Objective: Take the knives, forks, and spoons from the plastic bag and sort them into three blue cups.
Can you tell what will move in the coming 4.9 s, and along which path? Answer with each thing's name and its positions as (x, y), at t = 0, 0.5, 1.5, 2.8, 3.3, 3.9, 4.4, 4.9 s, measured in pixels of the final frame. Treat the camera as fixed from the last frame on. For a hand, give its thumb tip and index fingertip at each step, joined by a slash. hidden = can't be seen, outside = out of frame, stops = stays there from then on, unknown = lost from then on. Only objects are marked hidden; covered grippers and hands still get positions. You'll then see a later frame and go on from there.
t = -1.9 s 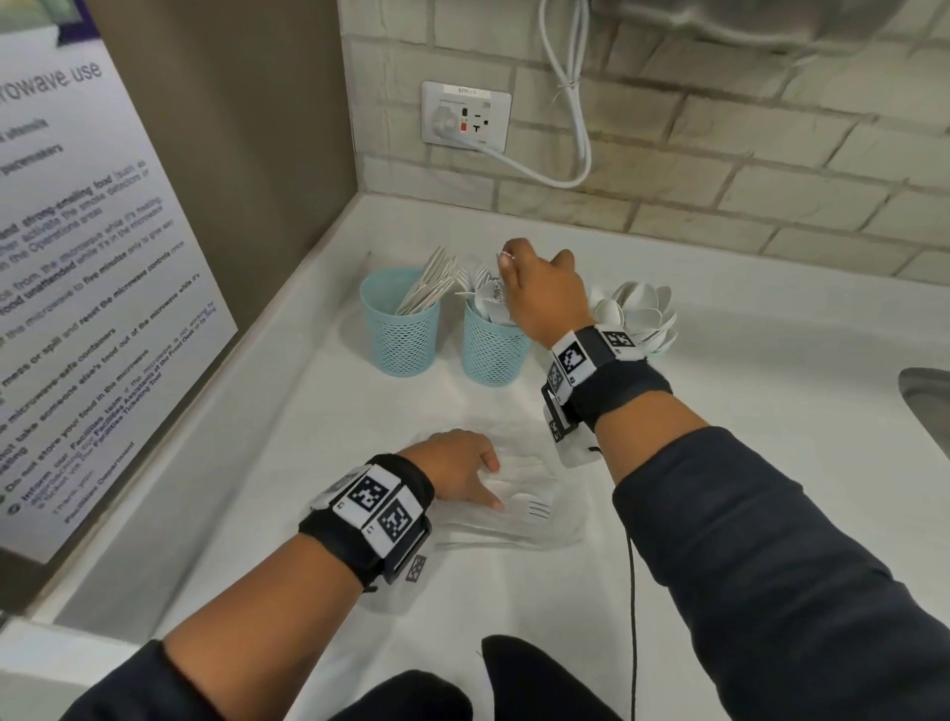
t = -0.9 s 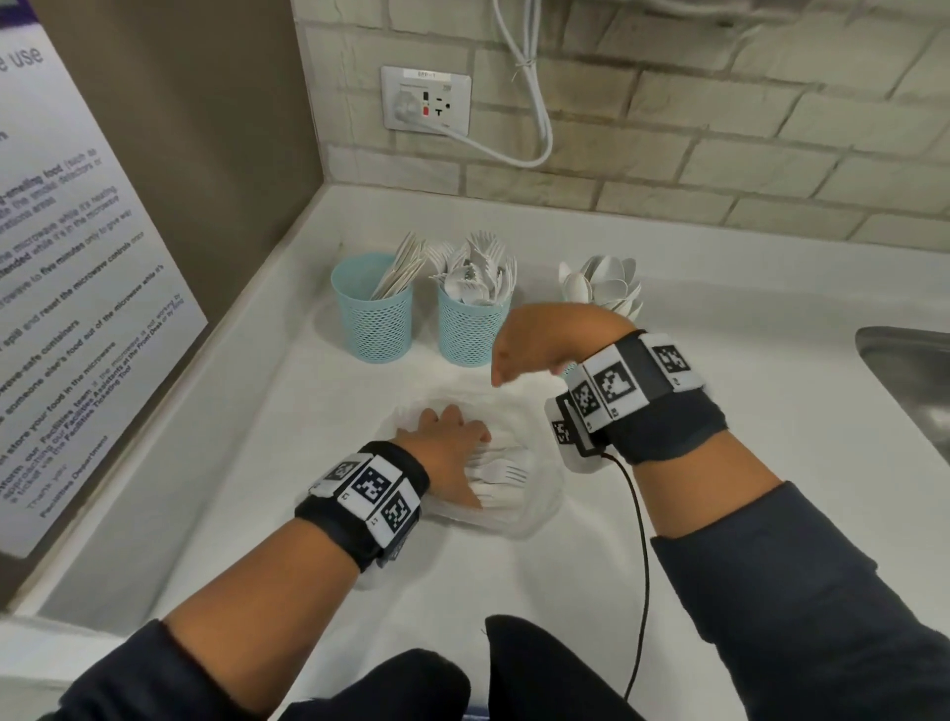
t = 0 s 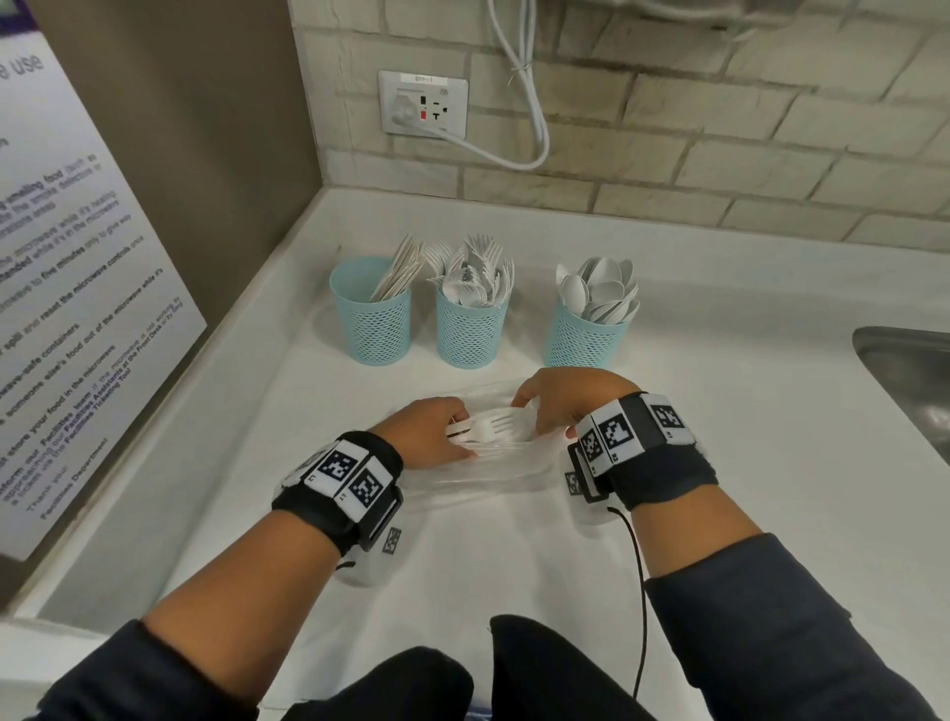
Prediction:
white plastic fork: (469, 433) (462, 425) (460, 392) (454, 396) (424, 388) (385, 387) (393, 392) (434, 388)
pair of white plastic knives: (481, 442) (477, 432) (473, 400) (489, 372) (484, 313) (397, 247) (375, 285) hidden
left hand: (474, 451)/(467, 430) (479, 446)/(463, 448) (481, 391)/(495, 387) (477, 378)/(501, 394) (444, 360)/(469, 372) (396, 346)/(402, 348) (401, 360)/(416, 352) (436, 359)/(468, 359)
right hand: (542, 427)/(512, 404) (549, 425)/(514, 404) (506, 355)/(506, 358) (501, 321)/(504, 313) (500, 270)/(516, 237) (419, 206)/(409, 182) (397, 270)/(374, 260) (457, 249)/(447, 251)

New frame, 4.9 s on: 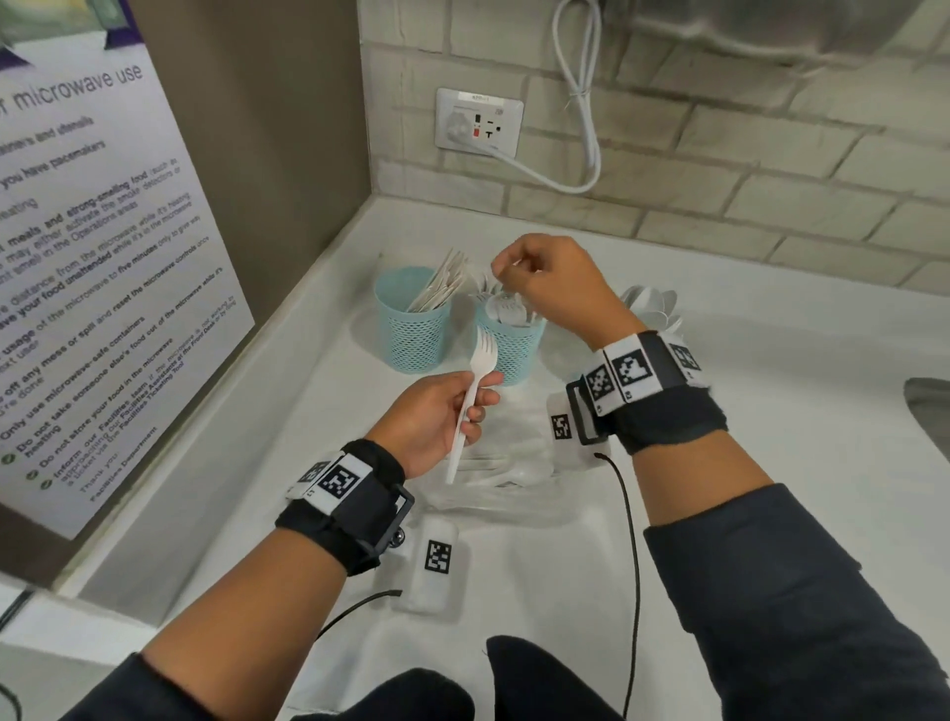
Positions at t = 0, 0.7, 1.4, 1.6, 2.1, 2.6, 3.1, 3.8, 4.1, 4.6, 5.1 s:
clear plastic bag: (500, 476) (500, 476) (520, 470) (518, 473) (516, 473) (520, 472) (517, 476) (508, 481) stops
white plastic fork: (469, 404) (519, 406) (546, 262) (521, 288) hidden hidden hidden hidden hidden hidden hidden
pair of white plastic knives: hidden hidden hidden hidden hidden (507, 461) (508, 456) (507, 441) (507, 432) (526, 402) (496, 208)
small bunch of white plastic spoons: hidden hidden (503, 474) (504, 473) (497, 461) (493, 448) (488, 444) (493, 425) (488, 417) (481, 407) (436, 385)
left hand: (473, 376)/(505, 378) (533, 389)/(544, 398) (508, 487)/(506, 449) (507, 488)/(504, 453) (510, 472)/(493, 454) (497, 453)/(488, 458) (500, 451)/(483, 461) (517, 427)/(519, 435) (513, 408)/(524, 417) (512, 399)/(519, 404) (458, 361)/(467, 368)
right hand: (505, 268)/(494, 270) (547, 341)/(534, 343) (581, 203)/(571, 193) (532, 247)/(522, 253) (516, 285)/(509, 271) (561, 392)/(550, 400) (564, 457)/(560, 441) (538, 411)/(544, 411) (547, 382)/(547, 374) (556, 345)/(559, 345) (545, 174)/(548, 160)

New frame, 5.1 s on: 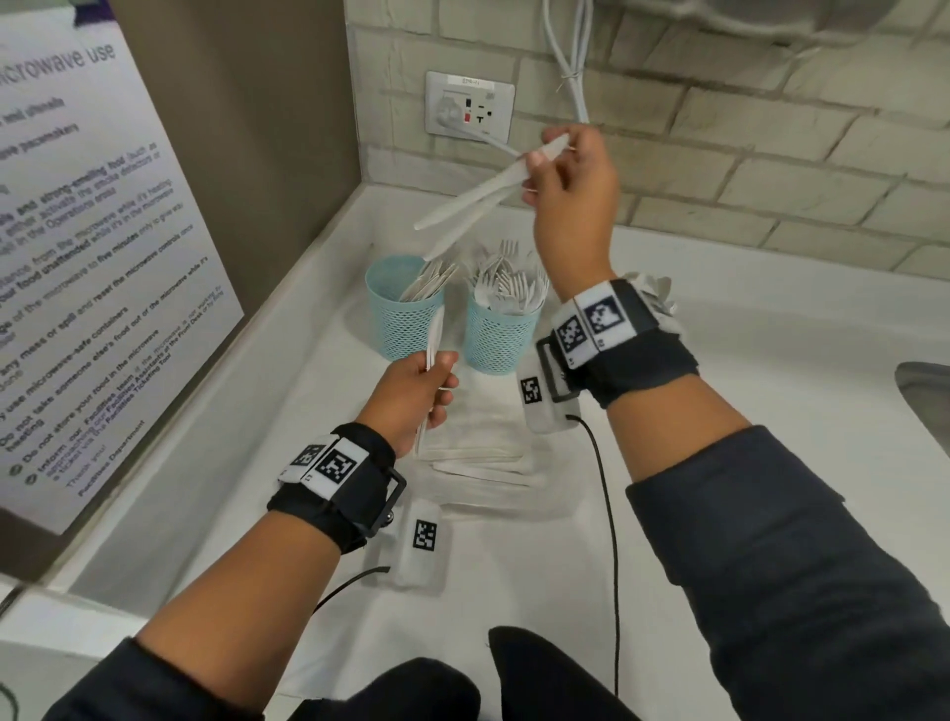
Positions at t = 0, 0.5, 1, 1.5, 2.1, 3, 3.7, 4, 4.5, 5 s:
clear plastic bag: (494, 468) (494, 468) (494, 468) (494, 468) (494, 468) (494, 468) (494, 468) (521, 465) (518, 467) (512, 469)
pair of white plastic knives: (487, 193) (418, 285) hidden hidden hidden hidden hidden hidden hidden hidden
small bunch of white plastic spoons: (429, 375) (422, 381) (445, 400) (481, 393) (504, 400) (503, 392) (631, 297) (686, 281) (625, 301) hidden
left hand: (450, 350)/(460, 358) (425, 355)/(444, 361) (463, 359)/(478, 368) (501, 365)/(512, 374) (524, 377)/(541, 387) (509, 366)/(529, 371) (537, 395)/(543, 399) (510, 468)/(513, 439) (497, 494)/(500, 438) (501, 500)/(495, 435)
right hand: (536, 157)/(539, 143) (428, 250)/(407, 257) (426, 252)/(412, 247) (516, 302)/(513, 298) (524, 348)/(523, 334) (524, 356)/(527, 322) (689, 246)/(701, 228) (724, 235)/(738, 205) (634, 292)/(631, 266) (532, 454)/(518, 426)

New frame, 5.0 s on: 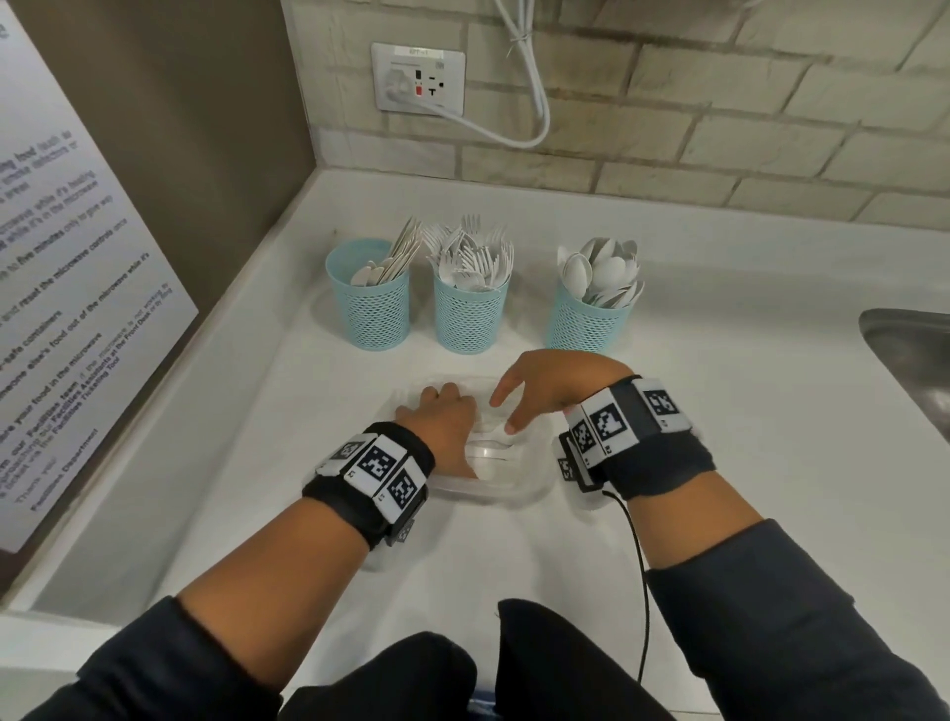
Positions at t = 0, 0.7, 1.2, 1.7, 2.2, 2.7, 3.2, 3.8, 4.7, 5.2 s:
white plastic knife: hidden hidden (477, 419) (445, 382) (447, 365) (450, 311) (399, 194) hidden hidden hidden
small bunch of white plastic spoons: hidden (488, 437) (480, 425) (460, 374) (468, 363) (447, 360) (396, 346) (406, 347) (520, 302) (615, 258)
left hand: (481, 477)/(472, 414) (494, 454)/(481, 421) (475, 426)/(463, 429) (471, 380)/(485, 384) (480, 350)/(501, 358) (467, 349)/(488, 351) (402, 333)/(424, 328) (414, 333)/(433, 327) (495, 349)/(511, 354) (490, 454)/(486, 416)
right hand: (507, 428)/(493, 402) (529, 424)/(499, 394) (539, 410)/(506, 392) (516, 435)/(496, 382) (486, 317)/(477, 308) (450, 262)/(469, 270) (426, 140)/(421, 129) (445, 214)/(437, 221) (542, 248)/(538, 240) (660, 209)/(640, 206)

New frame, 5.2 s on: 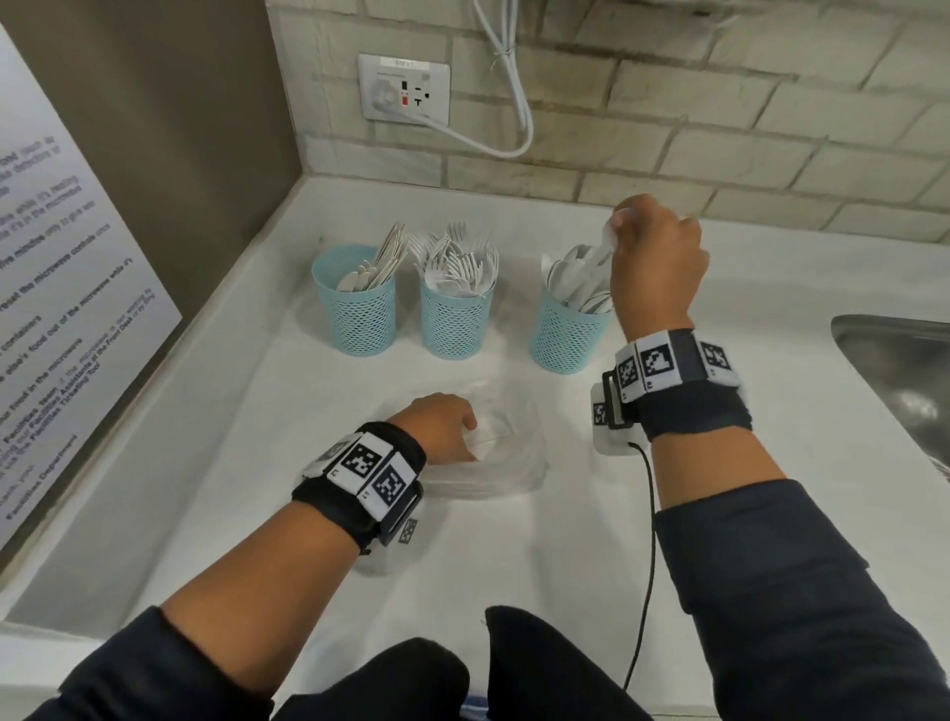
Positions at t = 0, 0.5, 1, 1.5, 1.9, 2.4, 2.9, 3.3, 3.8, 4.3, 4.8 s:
clear plastic bag: (482, 442) (477, 445) (473, 448) (466, 442) (466, 445) (460, 439) stops
small bunch of white plastic spoons: (597, 265) (564, 281) hidden hidden hidden hidden hidden hidden hidden hidden hidden
white plastic spoon: hidden hidden (473, 447) (462, 427) (447, 392) (460, 368) (560, 267) (612, 259) (569, 284) hidden hidden
pair of white plastic knives: hidden hidden (470, 444) (456, 424) (442, 394) (443, 379) (449, 374) (453, 376) (452, 378) (449, 371) (448, 235)
left hand: (476, 458)/(472, 420) (450, 462)/(460, 431) (464, 458)/(454, 441) (447, 439)/(441, 437) (460, 391)/(458, 410) (470, 365)/(488, 365) (470, 343)/(490, 361) (463, 338)/(493, 350) (466, 351)/(483, 348) (452, 337)/(477, 338) (400, 323)/(426, 330)
right hand: (639, 218)/(620, 215) (558, 245)/(544, 238) (516, 444)/(491, 408) (512, 443)/(491, 405) (545, 433)/(493, 401) (501, 336)/(497, 312) (612, 211)/(620, 209) (631, 205)/(631, 202) (577, 226)/(577, 219) (471, 306)/(470, 291) (479, 178)/(483, 168)

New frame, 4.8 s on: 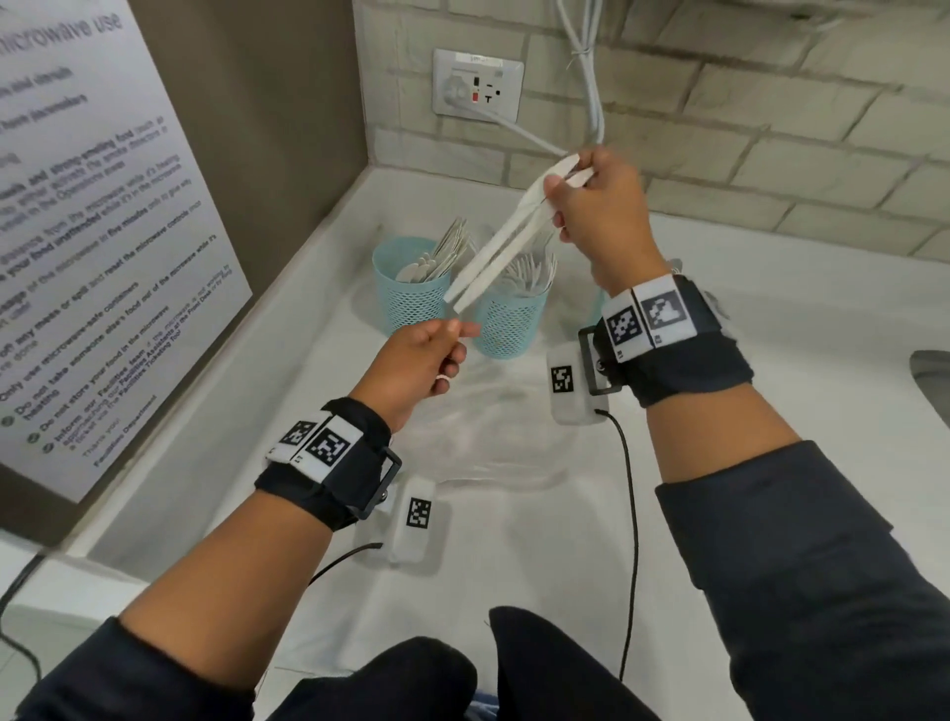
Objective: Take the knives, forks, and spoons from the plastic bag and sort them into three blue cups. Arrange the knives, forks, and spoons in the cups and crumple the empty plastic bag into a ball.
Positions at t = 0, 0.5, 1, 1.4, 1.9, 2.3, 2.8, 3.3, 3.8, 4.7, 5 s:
clear plastic bag: (487, 439) (487, 439) (470, 435) (469, 444) (443, 429) stops
pair of white plastic knives: (512, 233) (428, 239) hidden hidden hidden hidden hidden hidden hidden hidden hidden
large bunch of white plastic knives: (436, 257) (436, 257) (436, 257) (436, 257) (436, 257) (436, 257) (418, 260) (389, 247) (391, 243) (413, 247) (406, 246)
left hand: (456, 317)/(480, 326) (438, 403)/(454, 400) (429, 435)/(445, 397) (437, 474)/(443, 382) (429, 377)/(413, 348) (439, 306)/(353, 253) (377, 253)/(411, 263) (424, 307)/(393, 262) (432, 302)/(392, 257) stops
right hand: (549, 178)/(556, 168) (449, 200)/(435, 201) (454, 228)/(425, 236) (502, 451)/(489, 417) (471, 402)/(466, 368) (422, 304)/(435, 280) (360, 274)/(454, 249) (370, 247)/(384, 234) (359, 237)/(436, 186) (386, 196)/(433, 191) (386, 226)/(457, 182)

